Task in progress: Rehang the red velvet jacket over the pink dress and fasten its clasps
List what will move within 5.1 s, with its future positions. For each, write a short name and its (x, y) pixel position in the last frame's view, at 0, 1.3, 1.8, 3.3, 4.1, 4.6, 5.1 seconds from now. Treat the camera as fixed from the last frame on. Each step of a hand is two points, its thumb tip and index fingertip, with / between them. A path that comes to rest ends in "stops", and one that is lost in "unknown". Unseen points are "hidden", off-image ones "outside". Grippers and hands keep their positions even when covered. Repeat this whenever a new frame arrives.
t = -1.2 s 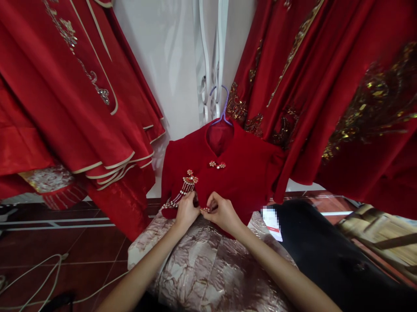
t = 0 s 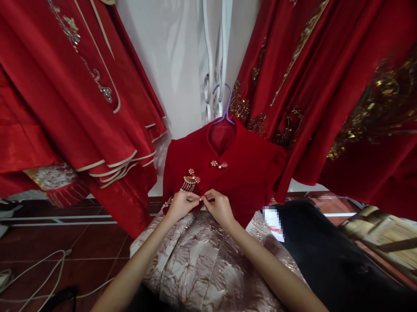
red velvet jacket: (222, 176) (221, 176) (222, 177) (224, 174) (222, 146) (216, 146) (170, 176)
pink brocade dress: (208, 256) (208, 256) (208, 256) (208, 256) (208, 256) (219, 238) (221, 238)
left hand: (199, 201)/(201, 200) (205, 210)/(201, 209) (195, 179)/(197, 176) (218, 164)/(218, 166) (170, 141)/(173, 137) (179, 135)/(177, 136) (163, 141)/(159, 139)
right hand: (204, 198)/(203, 198) (206, 206)/(207, 205) (219, 208)/(220, 206) (238, 209)/(236, 206) (251, 163)/(263, 154) (260, 148)/(273, 144) (268, 141)/(269, 142)

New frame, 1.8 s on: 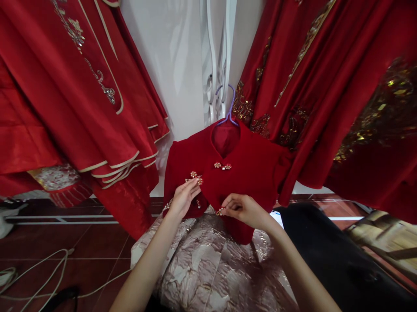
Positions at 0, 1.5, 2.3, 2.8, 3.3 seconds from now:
red velvet jacket: (225, 179) (227, 176) (225, 148) (219, 147) (172, 177)
pink brocade dress: (211, 257) (211, 257) (211, 257) (222, 242) (224, 242)
left hand: (197, 180)/(200, 177) (221, 166)/(221, 167) (173, 142)/(175, 138) (181, 136)/(180, 137) (166, 142)/(162, 140)
right hand: (222, 210)/(223, 209) (242, 212)/(240, 209) (255, 165)/(267, 156) (265, 150)/(278, 145) (273, 142)/(274, 144)

